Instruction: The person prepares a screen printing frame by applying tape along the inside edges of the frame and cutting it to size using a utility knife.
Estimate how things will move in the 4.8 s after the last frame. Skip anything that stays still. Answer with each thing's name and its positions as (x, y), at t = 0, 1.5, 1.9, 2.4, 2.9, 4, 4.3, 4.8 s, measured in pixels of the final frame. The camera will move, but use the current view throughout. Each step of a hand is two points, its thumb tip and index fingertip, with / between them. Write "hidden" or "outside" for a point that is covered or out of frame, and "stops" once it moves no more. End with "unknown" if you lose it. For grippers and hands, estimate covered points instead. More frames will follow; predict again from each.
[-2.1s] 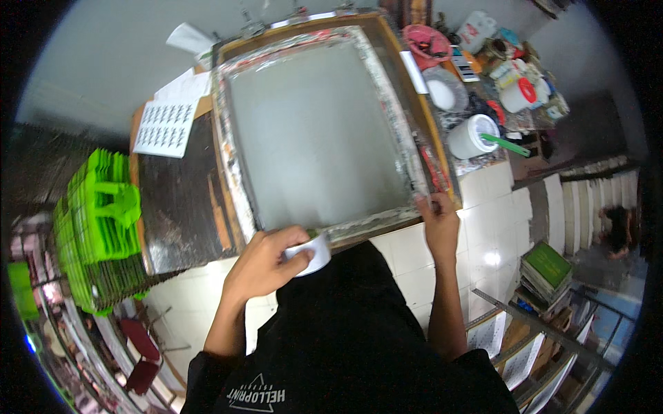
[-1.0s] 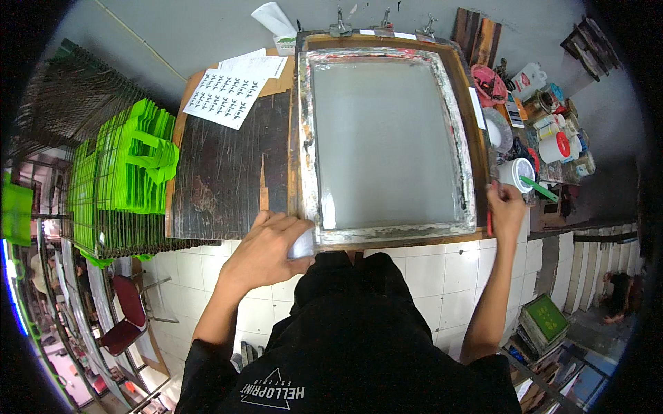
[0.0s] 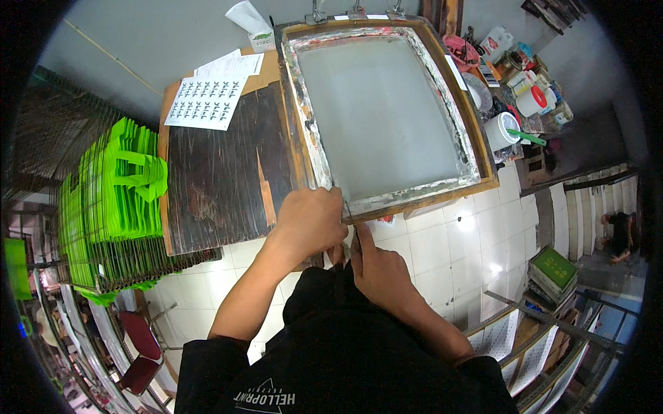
roll of clear tape: hidden (321, 223) (251, 200) (265, 196) stops
red utility knife: (354, 230) (481, 127) stops
left hand: (341, 226)/(326, 208) (324, 234)/(312, 207) (273, 204)/(256, 188) (328, 201)/(322, 190) (344, 216)/(342, 213) (337, 207)/(331, 211) (339, 205)/(333, 207) (337, 203)/(333, 200)
right hand: (355, 253)/(363, 228) (367, 206)/(373, 166) (448, 167)/(445, 153) (476, 176)/(471, 171) (487, 183)/(486, 179) (465, 177)/(466, 176) (462, 177)/(462, 176) (457, 174)/(459, 175)

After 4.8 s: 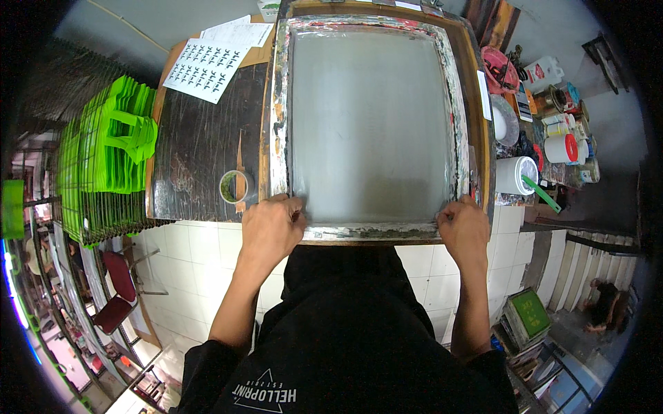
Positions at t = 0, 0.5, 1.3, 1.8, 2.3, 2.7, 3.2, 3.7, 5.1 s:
roll of clear tape: (235, 186) (235, 186) (235, 186) (235, 186) (235, 186) (235, 186) (235, 186) (235, 186) (240, 202)
left hand: (297, 217)/(295, 212) (299, 216)/(296, 212) (298, 213)/(296, 211) (365, 247)/(375, 196) (320, 242)/(321, 190) (310, 250)/(305, 188) (308, 244)/(299, 183) (304, 239)/(312, 221) (233, 248)/(241, 227)
right hand: (445, 215)/(447, 216) (444, 215)/(446, 217) (443, 212)/(446, 208) (385, 239)/(386, 210) (431, 242)/(435, 216) (401, 253)/(408, 221) (318, 246)/(306, 225) (428, 239)/(434, 225) (292, 231)/(284, 192)

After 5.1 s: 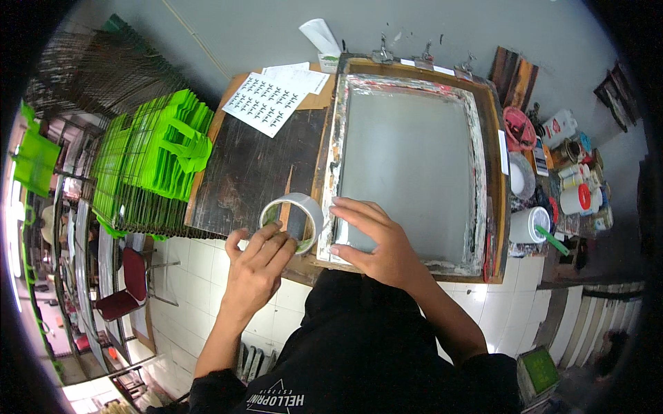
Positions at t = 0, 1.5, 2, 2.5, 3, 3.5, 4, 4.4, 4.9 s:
roll of clear tape: (291, 223) (337, 257) (336, 260) (349, 260) (351, 260) (354, 260) (372, 238) (457, 221) (429, 217)
red utility knife: (489, 252) (489, 252) (490, 254) (393, 307) (360, 278) (406, 250) (440, 238) (496, 225) (506, 222)
left hand: (279, 259)/(292, 241) (343, 267)/(344, 247) (336, 280)/(353, 243) (343, 281)/(350, 248) (355, 276)/(347, 253) (351, 278)/(347, 251) (377, 259)/(389, 221) (453, 239)/(469, 205) (435, 221)/(442, 203)
right hand: (338, 249)/(337, 215) (460, 269)/(469, 273) (491, 240)/(502, 237) (392, 309)/(409, 285) (357, 296)/(374, 278) (395, 262)/(427, 248) (412, 238)/(412, 242) (470, 228)/(473, 231) (475, 228)/(489, 231)

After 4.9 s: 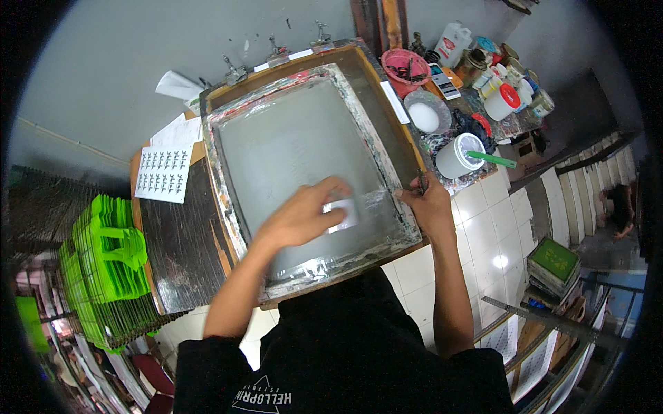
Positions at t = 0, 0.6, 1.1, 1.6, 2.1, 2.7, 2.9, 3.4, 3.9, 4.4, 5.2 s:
roll of clear tape: (340, 213) (270, 245) (270, 247) (270, 248) (269, 250) (270, 254) (271, 261) (269, 261) (262, 260) (264, 255) (258, 257)
red utility knife: (422, 180) (322, 257) (294, 266) (307, 275) (413, 177) (398, 215) (398, 215) (398, 215) (417, 187) (311, 273) (297, 277)
left hand: (344, 217)/(346, 193) (276, 250)/(271, 236) (287, 249)/(278, 240) (284, 246)/(276, 239) (276, 254)/(272, 238) (282, 257)/(276, 241) (286, 263)/(280, 248) (285, 262)/(278, 250) (275, 261)/(267, 249) (275, 257)/(267, 248) (283, 255)/(276, 248)
right hand: (400, 193)/(417, 187) (330, 264)/(338, 247) (305, 278)/(314, 265) (320, 284)/(333, 261) (417, 181)/(425, 170) (306, 250)/(308, 239) (314, 254)/(315, 245) (318, 250)/(313, 239) (420, 191)/(428, 179) (325, 280)/(322, 256) (306, 286)/(303, 258)

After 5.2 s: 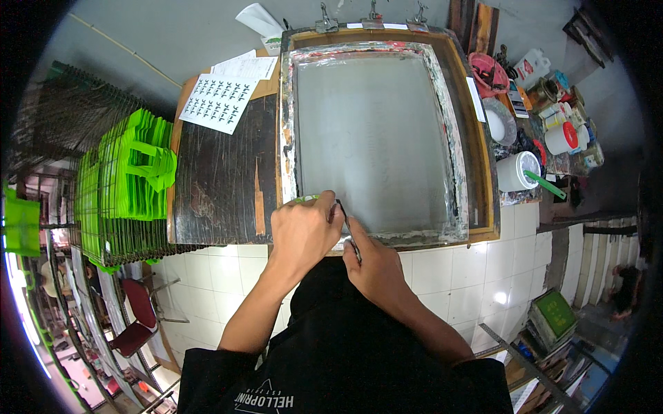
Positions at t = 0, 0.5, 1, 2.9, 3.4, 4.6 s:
roll of clear tape: (309, 203) (315, 205) (315, 207) (247, 181) (263, 193) (263, 193)
red utility knife: (350, 233) (354, 234) (349, 233) (480, 184) stops
strip of clear tape: hidden hidden hidden (356, 209) (366, 210) (390, 212)
left hand: (336, 208)/(330, 199) (326, 205)/(320, 195) (325, 207)/(319, 197) (258, 188)/(251, 170) (296, 214)/(284, 189) (351, 199)/(340, 202)
right hand: (347, 248)/(353, 218) (347, 250)/(353, 222) (340, 250)/(345, 222) (374, 211)/(371, 204) (382, 220)/(373, 210) (448, 221)/(426, 203)

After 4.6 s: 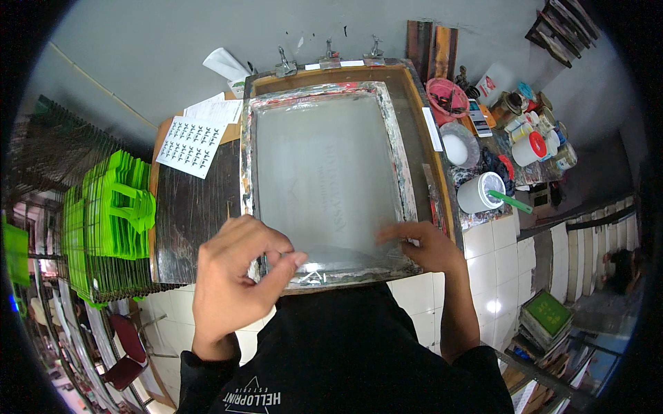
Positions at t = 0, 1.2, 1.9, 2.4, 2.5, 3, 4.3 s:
strip of clear tape: (340, 256) (280, 163) (312, 92) stops
left hand: (292, 254)/(282, 257) (222, 152)/(210, 165) (272, 106)/(267, 117) (273, 100)/(265, 113) (273, 100)/(266, 113) (273, 99)/(267, 110) (279, 108)/(292, 88)
right hand: (406, 254)/(381, 240) (356, 187)/(359, 183) (368, 92)/(371, 95) (366, 89)/(372, 93) (366, 89)/(373, 92) (364, 89)/(375, 95) (361, 104)/(354, 86)

